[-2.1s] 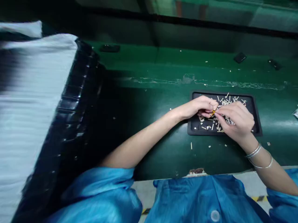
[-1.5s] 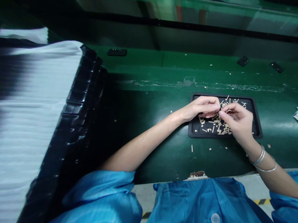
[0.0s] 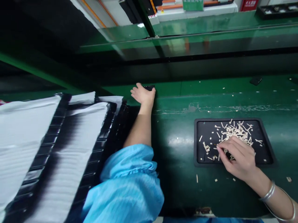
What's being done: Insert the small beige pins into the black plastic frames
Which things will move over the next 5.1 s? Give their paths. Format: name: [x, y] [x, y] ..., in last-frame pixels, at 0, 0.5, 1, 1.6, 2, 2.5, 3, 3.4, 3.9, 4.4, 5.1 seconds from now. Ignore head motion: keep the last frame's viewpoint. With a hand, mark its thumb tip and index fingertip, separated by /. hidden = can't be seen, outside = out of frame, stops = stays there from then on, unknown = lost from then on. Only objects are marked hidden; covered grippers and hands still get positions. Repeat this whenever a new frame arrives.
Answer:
black plastic frame: [149, 89] [198, 99] [221, 135] [223, 139] [225, 144] [224, 143] [224, 145] stops
small beige pin: [217, 146] [220, 145] [221, 150] [231, 136] [234, 134] [232, 132] [232, 132] [232, 131] [235, 127] [235, 131] [234, 131]
left hand: [154, 90]/[143, 85] [186, 91]/[204, 100] [220, 122]/[231, 127] [229, 134]/[227, 131] [233, 144]/[222, 135] [230, 143]/[223, 137] [230, 142]/[223, 137] [233, 143]/[223, 137] [235, 143]/[224, 133] [235, 144]/[225, 134] [234, 142]/[223, 135]
right hand: [221, 149]/[217, 151] [223, 146]/[222, 151] [221, 152]/[224, 153] [232, 135]/[235, 137] [235, 133]/[237, 136] [233, 132]/[235, 135] [232, 131]/[236, 134] [232, 131]/[236, 133] [235, 127]/[236, 129] [234, 133]/[237, 132] [233, 131]/[236, 132]

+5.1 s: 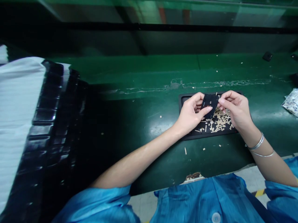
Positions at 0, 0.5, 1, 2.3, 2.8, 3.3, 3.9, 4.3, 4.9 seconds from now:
black plastic frame: [210, 105] [213, 104] [214, 104] [204, 104] [205, 95] [184, 58] stops
left hand: [219, 109]/[208, 105] [219, 110]/[208, 105] [221, 116]/[213, 99] [215, 111]/[215, 94] [209, 99]/[204, 84] [191, 87]/[194, 81] [193, 87]/[198, 85] [194, 88]/[199, 87] [210, 101]/[213, 101]
right hand: [217, 100]/[220, 102] [219, 99]/[221, 100] [219, 104]/[222, 105] [209, 110]/[215, 109] [215, 95]/[214, 96] [211, 86]/[212, 84] [205, 127]/[203, 128] [204, 126]/[205, 128] [213, 104]/[213, 104]

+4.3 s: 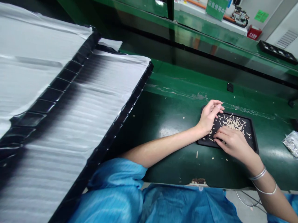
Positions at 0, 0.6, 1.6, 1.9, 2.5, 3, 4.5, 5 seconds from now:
left hand: [221, 105]/[222, 105] [228, 118]/[230, 119] [222, 123]/[223, 125] [230, 125]/[229, 127] [231, 126]/[229, 129] [228, 126]/[226, 130] [226, 124]/[227, 128] [225, 125]/[225, 130]
right hand: [216, 138]/[215, 140] [228, 122]/[228, 122] [230, 121]/[231, 122] [229, 123]/[229, 123] [231, 122]/[231, 123] [230, 123]/[229, 125] stops

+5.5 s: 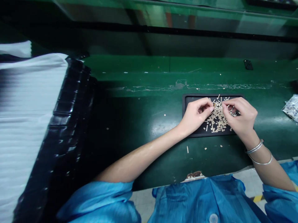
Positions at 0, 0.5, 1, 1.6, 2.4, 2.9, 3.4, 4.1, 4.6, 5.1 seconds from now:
black plastic frame: [82, 56] [82, 56] [82, 56] [82, 56] [82, 56] [82, 56] [82, 56] [110, 48] [121, 44] hidden
small beige pin: [213, 107] [213, 106] [214, 115] [217, 114] [223, 103] [225, 103] [220, 107] hidden hidden hidden
left hand: [215, 109]/[212, 113] [212, 107]/[208, 109] [213, 116]/[207, 117] [215, 111]/[212, 117] [197, 112]/[200, 117] [200, 98]/[200, 100] [138, 71]/[131, 65] [126, 61]/[111, 56] [131, 65]/[107, 62] [167, 66]/[165, 65]
right hand: [224, 105]/[222, 107] [224, 105]/[223, 109] [218, 115]/[217, 116] [219, 114]/[220, 116] [222, 103]/[224, 104] [224, 102]/[226, 103] [220, 108]/[222, 109] [214, 114]/[214, 116] [214, 114]/[211, 117] [213, 115]/[211, 118]

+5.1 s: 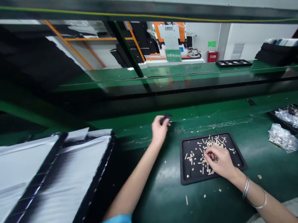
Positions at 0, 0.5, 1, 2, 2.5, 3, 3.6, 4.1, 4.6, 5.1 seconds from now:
black plastic frame: [166, 120] [206, 153] [204, 152] [205, 153] [205, 153] [206, 152] [206, 153] [206, 153] [209, 154] [208, 146]
left hand: [168, 119]/[167, 118] [207, 147]/[203, 148] [208, 150]/[202, 146] [209, 151]/[204, 147] [210, 151]/[204, 148] [210, 151]/[203, 148] [211, 151]/[203, 148] [210, 150]/[202, 148] [211, 151]/[207, 146] [214, 155]/[208, 139]
right hand: [208, 154]/[206, 158] [212, 147]/[215, 148] [212, 146]/[214, 149] [211, 147]/[213, 148] [211, 147]/[213, 148] [211, 144]/[213, 145] [210, 147]/[214, 148] [211, 145]/[213, 146] [211, 149]/[215, 149] [210, 148]/[215, 148]

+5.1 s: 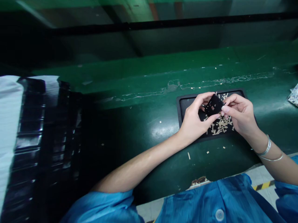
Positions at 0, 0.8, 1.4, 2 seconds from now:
black plastic frame: [214, 106] [211, 107] [209, 101] [217, 89]
left hand: [222, 116]/[217, 96] [213, 114]/[217, 100] [216, 108]/[206, 93] [188, 88]/[188, 75]
right hand: [221, 107]/[224, 108] [220, 109]/[222, 112] [219, 102]/[219, 103] [223, 89]/[227, 93]

